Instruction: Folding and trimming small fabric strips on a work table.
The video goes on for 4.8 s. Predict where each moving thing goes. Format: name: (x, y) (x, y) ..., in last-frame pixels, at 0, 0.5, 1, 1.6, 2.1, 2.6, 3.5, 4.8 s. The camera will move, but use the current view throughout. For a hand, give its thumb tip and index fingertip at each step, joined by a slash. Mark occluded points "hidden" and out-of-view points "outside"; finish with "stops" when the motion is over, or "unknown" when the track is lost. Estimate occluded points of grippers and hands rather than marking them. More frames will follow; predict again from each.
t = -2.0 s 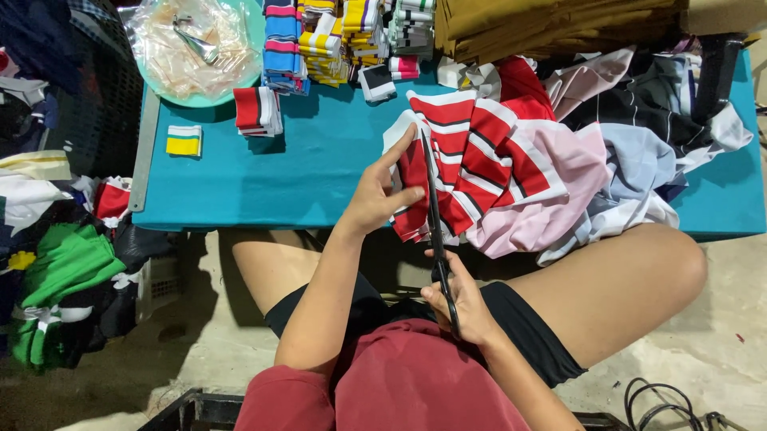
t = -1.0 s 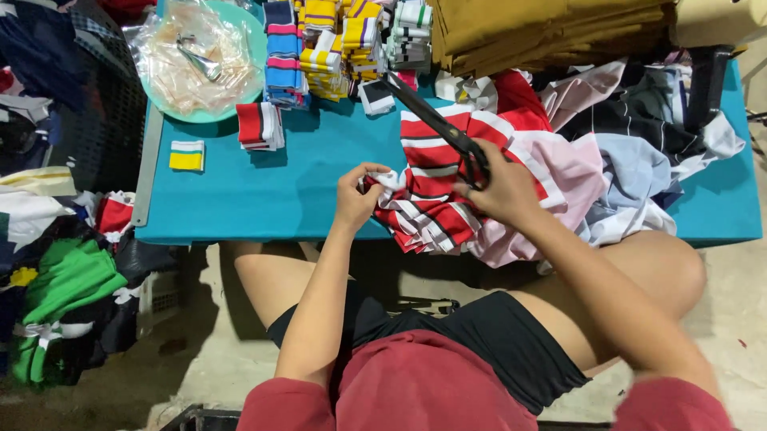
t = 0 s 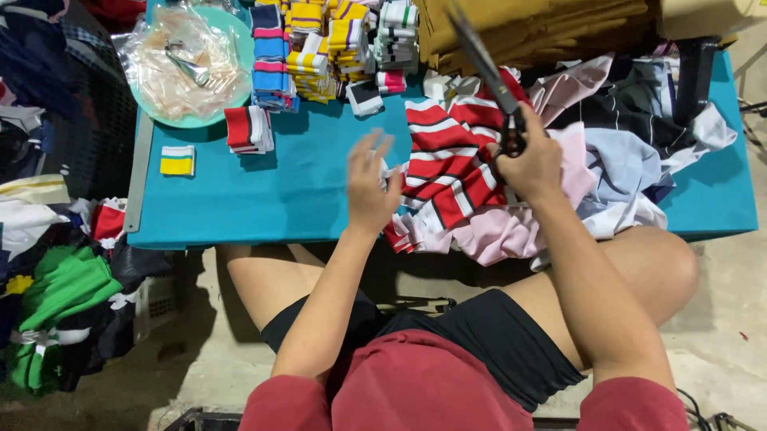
large black scissors: (499, 86) (516, 79) (593, 83) (457, 127) (469, 122) (472, 211) (441, 254) (430, 250)
large red and white striped fabric: (455, 158) (472, 148) (486, 141) (488, 135) (486, 145) stops
red fabric strip with white edges: (393, 220) (393, 220) (389, 203) (393, 201) (394, 204) (404, 192) (400, 199) (398, 198)
left hand: (400, 170)/(388, 135) (446, 147)/(449, 134) (387, 148)/(381, 144) (396, 172)/(408, 165) (407, 178)/(413, 164) (397, 148)/(398, 126) (403, 187)/(403, 131) (406, 183)/(388, 124)
right hand: (488, 150)/(516, 106) (503, 146)/(534, 103) (543, 122)/(612, 88) (455, 180)/(474, 135) (469, 176)/(475, 137) (500, 230)/(459, 239) (467, 296)/(432, 257) (430, 311)/(428, 252)

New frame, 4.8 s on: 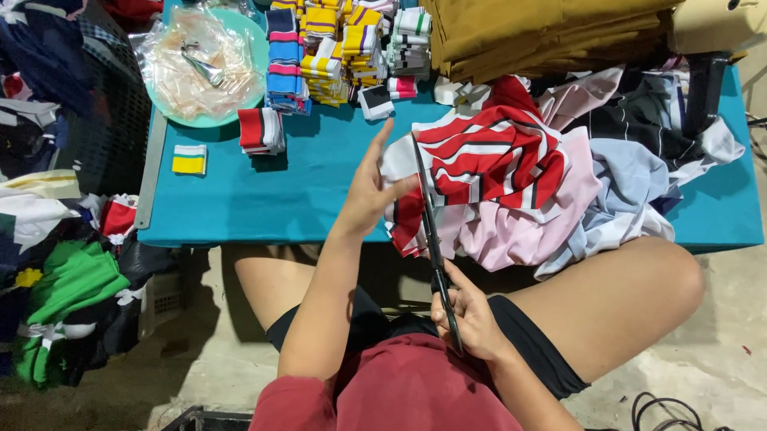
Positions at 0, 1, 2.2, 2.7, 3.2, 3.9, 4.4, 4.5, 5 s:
large black scissors: (435, 254) (434, 246) (438, 242) (437, 243) (436, 241) (474, 197) (473, 165) stops
red fabric strip with white edges: (405, 201) (405, 200) (415, 205) (415, 206) (416, 209) (412, 224) (414, 227) (414, 225) (409, 223)
left hand: (413, 187)/(396, 128) (388, 167)/(400, 160) (402, 178)/(413, 161) (402, 182)/(413, 165) (407, 190)/(420, 177) (410, 196)/(397, 203) (413, 200)/(397, 212) (410, 198)/(395, 212) (403, 192)/(391, 205)
right hand: (433, 315)/(433, 256) (436, 309)/(429, 251) (432, 302)/(430, 245) (425, 295)/(430, 246) (423, 287)/(428, 246) (490, 252)/(485, 200) (508, 203)/(499, 167) (504, 201)/(510, 165) (464, 220)/(451, 198)

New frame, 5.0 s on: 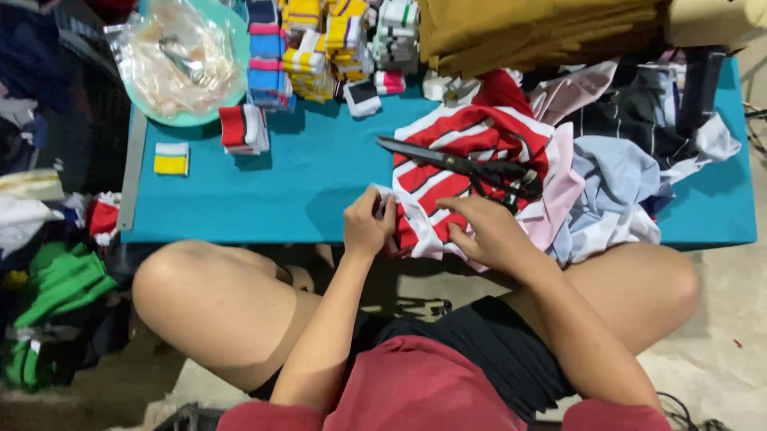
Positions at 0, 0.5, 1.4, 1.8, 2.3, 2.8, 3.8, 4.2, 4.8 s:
red fabric strip with white edges: (400, 227) (407, 226) (430, 214) (391, 206) (367, 186) (336, 165) (384, 187) stops
left hand: (395, 196)/(382, 209) (399, 195)/(385, 206) (376, 209)/(382, 149) (362, 176)/(373, 166) (335, 152)/(350, 152) (275, 132)/(295, 130) (433, 207)/(431, 184) (413, 183)/(414, 178) (425, 200)/(430, 195)
right hand: (457, 226)/(443, 203) (418, 238)/(426, 194) (438, 221)/(418, 188) (410, 222)/(397, 200) (387, 212)/(386, 169) (381, 212)/(389, 210) (438, 200)/(435, 195) (445, 202)/(445, 196) (443, 174)/(438, 183)

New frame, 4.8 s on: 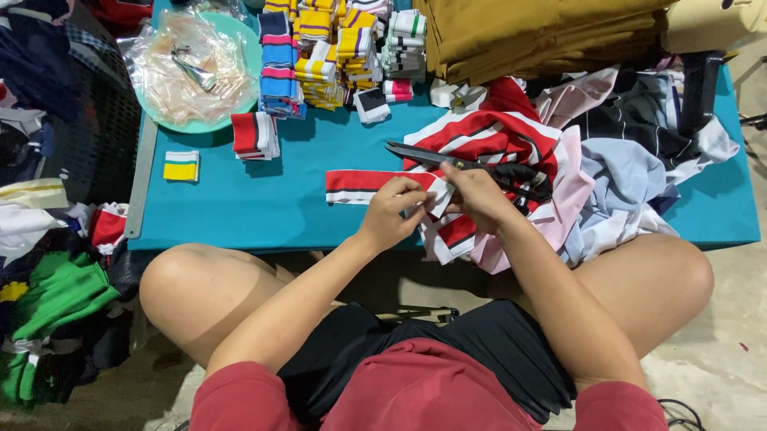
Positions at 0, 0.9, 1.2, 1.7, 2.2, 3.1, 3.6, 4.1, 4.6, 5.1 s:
red fabric strip with white edges: (386, 187) (396, 185) (405, 186) (415, 178) (407, 165) (414, 193) (403, 193) (411, 218) (405, 211) (401, 211)
left hand: (426, 199)/(431, 194) (410, 179)/(406, 166) (341, 188)/(333, 169) (352, 188)/(353, 178) (329, 171)/(331, 160) (414, 195)/(402, 190) (416, 198)/(402, 193) (405, 213)/(403, 212) (402, 211)/(400, 211) (398, 206)/(397, 205)
right hand: (442, 174)/(437, 184) (444, 195)/(443, 187) (472, 185)/(468, 175) (486, 172)/(482, 158) (482, 160)/(477, 152) (421, 196)/(421, 196) (419, 219)/(405, 188) (408, 228)/(408, 177) (406, 224)/(398, 211) (404, 221)/(400, 223)

